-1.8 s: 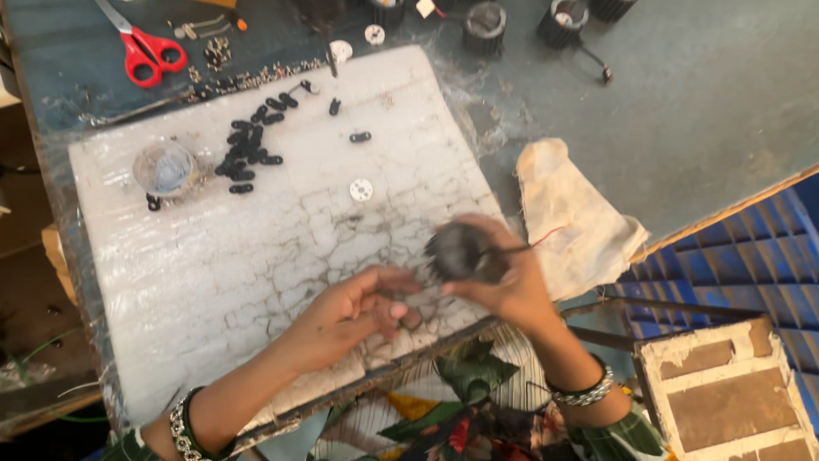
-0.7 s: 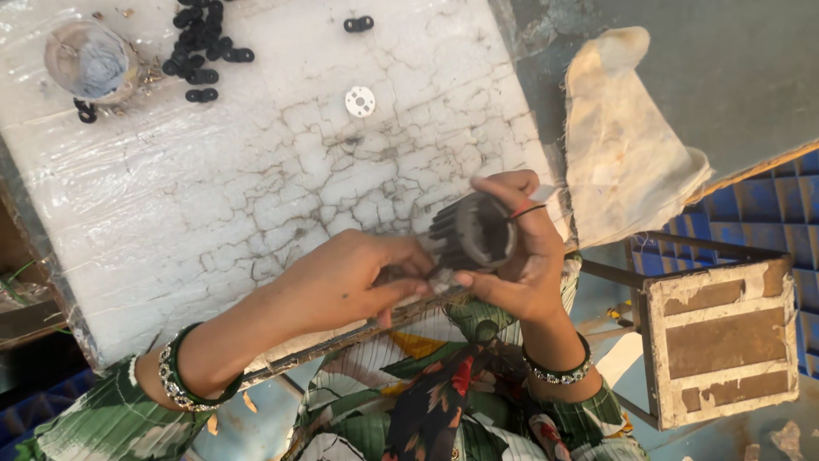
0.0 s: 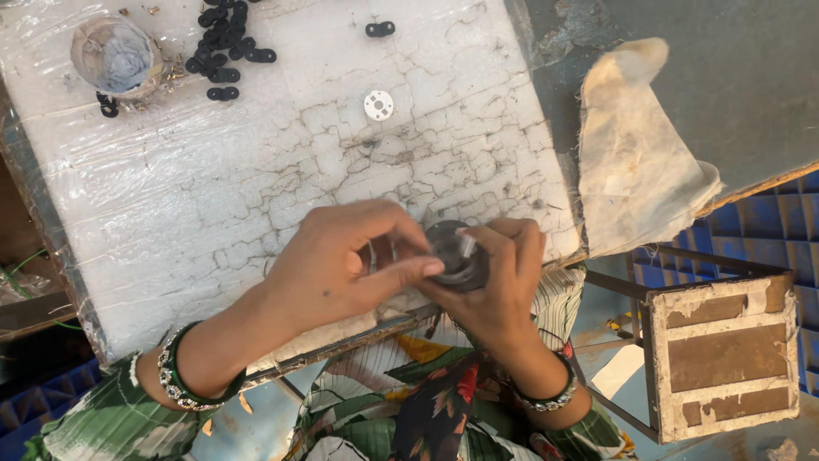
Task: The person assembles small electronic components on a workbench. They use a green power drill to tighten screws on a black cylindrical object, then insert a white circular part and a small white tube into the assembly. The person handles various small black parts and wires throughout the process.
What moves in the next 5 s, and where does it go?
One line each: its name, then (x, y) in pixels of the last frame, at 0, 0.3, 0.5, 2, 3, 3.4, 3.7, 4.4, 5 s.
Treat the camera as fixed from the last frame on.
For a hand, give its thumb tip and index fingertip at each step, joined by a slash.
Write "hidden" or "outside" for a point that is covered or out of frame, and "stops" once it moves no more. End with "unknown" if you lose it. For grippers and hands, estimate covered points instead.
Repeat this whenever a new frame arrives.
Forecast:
black cylindrical finned housing with wires: (453, 255) (442, 249) (426, 257) (437, 264) (422, 264) (428, 262) (428, 262) (430, 269) (441, 253)
white round plastic disc with holes: (379, 105) (379, 105) (379, 105) (379, 105) (472, 212) (438, 247) (444, 245) (439, 247) (451, 271)
left hand: (440, 277)/(426, 263) (443, 267)/(420, 236) (435, 243)/(425, 226) (424, 275)/(417, 260) (413, 250)/(417, 235) (419, 245)/(435, 224) (421, 244)/(438, 227) (427, 260)/(429, 241) (428, 283)/(437, 261)
right hand: (419, 265)/(470, 226) (409, 264)/(456, 230) (386, 282)/(441, 236) (461, 258)/(465, 250) (487, 199)/(480, 198) (455, 247)/(455, 232) (459, 242)/(461, 232) (451, 250)/(459, 237) (465, 272)/(474, 264)

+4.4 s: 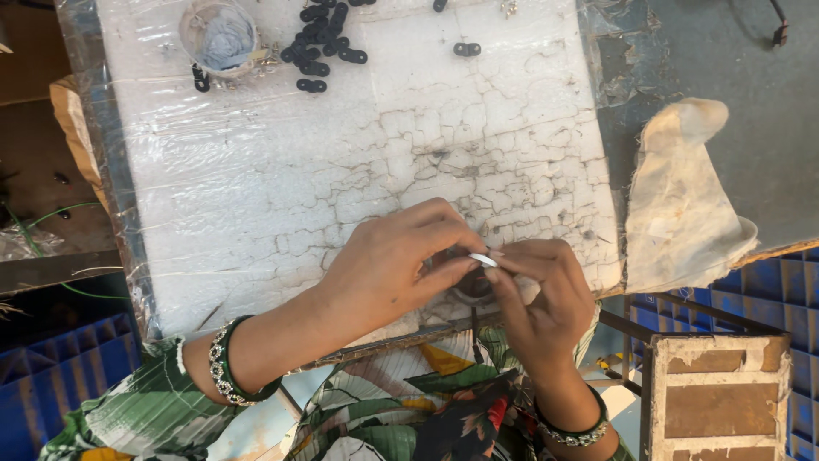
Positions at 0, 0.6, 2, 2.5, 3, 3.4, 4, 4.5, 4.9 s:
black cylindrical finned housing with wires: (473, 280) (489, 267) stops
white round plastic disc with holes: (484, 260) (492, 286) (494, 299) (492, 297) (493, 302) (499, 305) (504, 299) (497, 305) (496, 302)
left hand: (472, 272)/(475, 253) (470, 295)/(486, 274) (479, 298)/(485, 284) (477, 299)/(472, 287) (480, 305)/(479, 289) (488, 310)/(500, 282) (484, 305)/(499, 286) (471, 306)/(488, 291) (476, 307)/(480, 296)
right hand: (489, 263)/(502, 253) (499, 287)/(511, 281) (497, 293)/(511, 288) (502, 295)/(512, 292) (488, 301)/(514, 294) (493, 294)/(524, 298) (496, 287)/(528, 292) (499, 296)/(516, 295) (501, 298)/(520, 294)

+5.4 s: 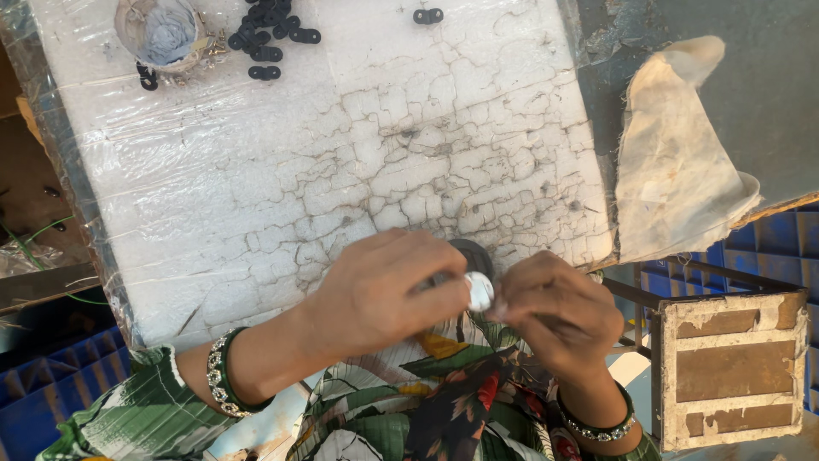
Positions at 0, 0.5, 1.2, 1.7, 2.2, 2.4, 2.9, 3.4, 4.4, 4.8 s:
white round plastic disc with holes: (479, 292) (479, 293) (478, 292) (471, 285) (481, 311) (486, 317) hidden hidden hidden hidden
small white applicator stick: (195, 46) (195, 46) (195, 46) (195, 46) (195, 46) (195, 46) (191, 27) outside (171, 20) (193, 28)
left hand: (455, 303)/(461, 296) (455, 307)/(461, 299) (450, 300)/(469, 291) (445, 295)/(460, 278) (457, 308)/(459, 297) (464, 304)/(473, 300) (460, 298)/(470, 290) (461, 294)/(465, 279) stops
right hand: (494, 305)/(501, 306) (484, 290)/(496, 292) (484, 286)/(491, 286) (488, 272)/(486, 278) (542, 243)/(559, 207) (362, 106)/(348, 76) (188, 14)/(172, 2) outside (215, 43)/(186, 37) (237, 53)/(207, 46)

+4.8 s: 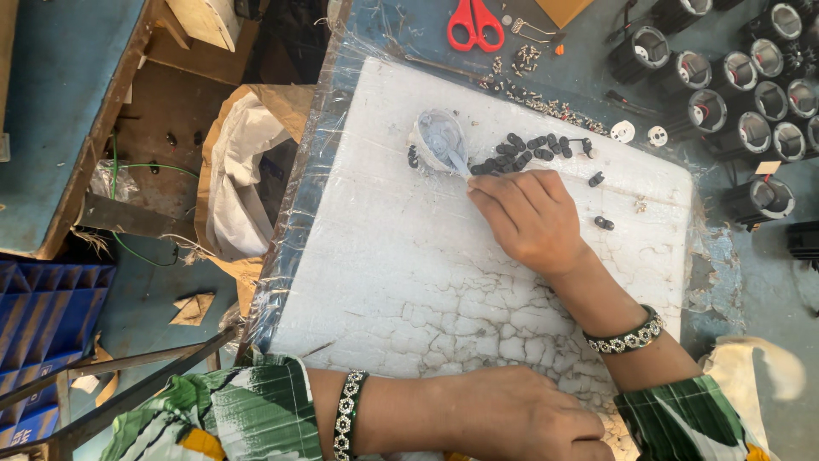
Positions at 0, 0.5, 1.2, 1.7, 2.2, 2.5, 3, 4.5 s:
small white applicator stick: (461, 165) (464, 177) (472, 152) (475, 154) (463, 156) (466, 163) (473, 145) (616, 455)
left hand: outside/(579, 452) (580, 460)/(583, 453) (578, 456)/(576, 446) (580, 460)/(582, 451) (575, 460)/(592, 453) outside/(589, 456) outside/(581, 449) (557, 455)/(577, 449)
right hand: (486, 197)/(476, 186) (493, 211)/(482, 198) (499, 150)/(501, 147) (500, 152)/(506, 150) (497, 151)/(481, 155) (498, 158)/(485, 160) (509, 143)/(499, 140) outside/(651, 452)

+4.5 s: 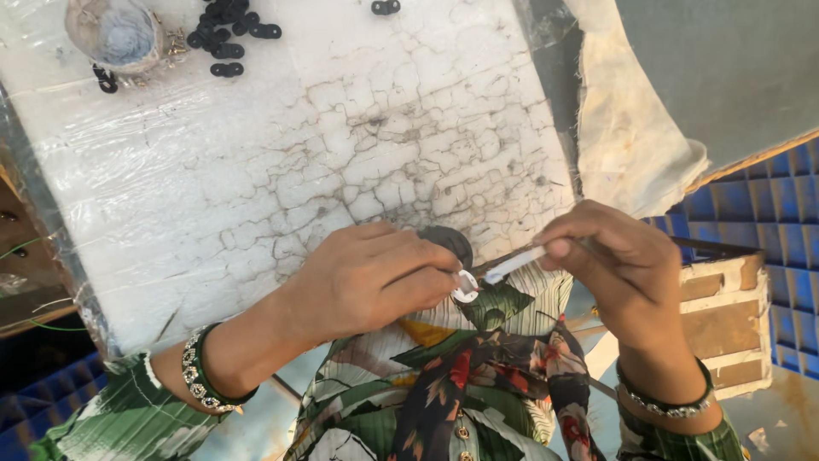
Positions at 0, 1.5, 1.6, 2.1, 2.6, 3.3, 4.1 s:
small white applicator stick: (516, 262) (483, 293) (482, 294) (489, 297) (492, 305) (486, 291) (486, 291)
left hand: (437, 300)/(448, 286) (446, 292)/(432, 280) (445, 290)/(430, 282) (449, 292)/(433, 281) stops
right hand: (557, 247)/(546, 242) (508, 308)/(517, 304) (506, 311)/(514, 309) (514, 308)/(526, 309) (519, 318)/(531, 318) (515, 307)/(526, 307) (503, 306)/(516, 308)

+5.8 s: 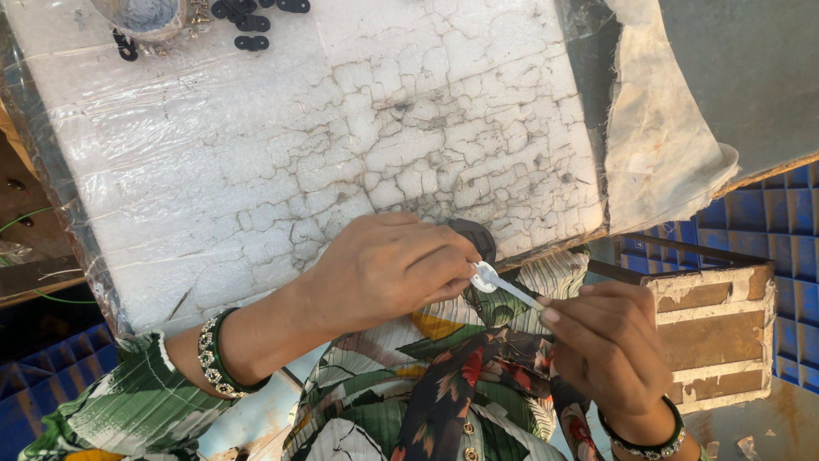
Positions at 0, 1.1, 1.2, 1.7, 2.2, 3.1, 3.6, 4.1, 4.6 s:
white round plastic disc with holes: (484, 277) (485, 280) (486, 280) (485, 279) (485, 279) (482, 274) (486, 297) (489, 288) (491, 278)
small white applicator stick: (514, 292) (516, 279) (519, 274) (520, 280) (515, 275) (539, 243) outside outside outside
right hand: (552, 305)/(554, 314) (558, 280)/(554, 271) (560, 276)/(556, 265) (565, 283)/(560, 271) (558, 283)/(555, 274) (585, 256)/(577, 239) outside (220, 9)/outside (506, 87)/(504, 69)

